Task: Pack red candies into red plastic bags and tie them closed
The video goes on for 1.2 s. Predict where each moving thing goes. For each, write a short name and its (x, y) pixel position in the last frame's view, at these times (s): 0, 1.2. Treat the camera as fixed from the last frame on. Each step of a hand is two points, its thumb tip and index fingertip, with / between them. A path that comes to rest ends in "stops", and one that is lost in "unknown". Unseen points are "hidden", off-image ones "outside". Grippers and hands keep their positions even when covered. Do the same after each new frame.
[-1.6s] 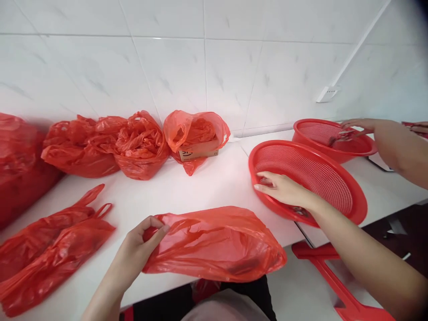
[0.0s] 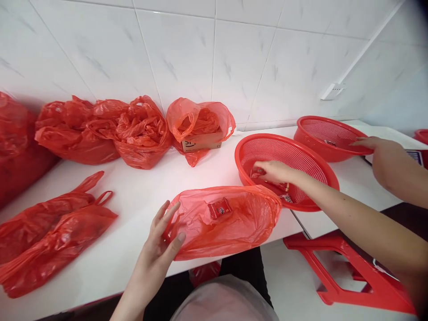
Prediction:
red candy packet: (259, 176) (204, 233)
right hand: (256, 178)/(254, 174) (257, 185)/(260, 184)

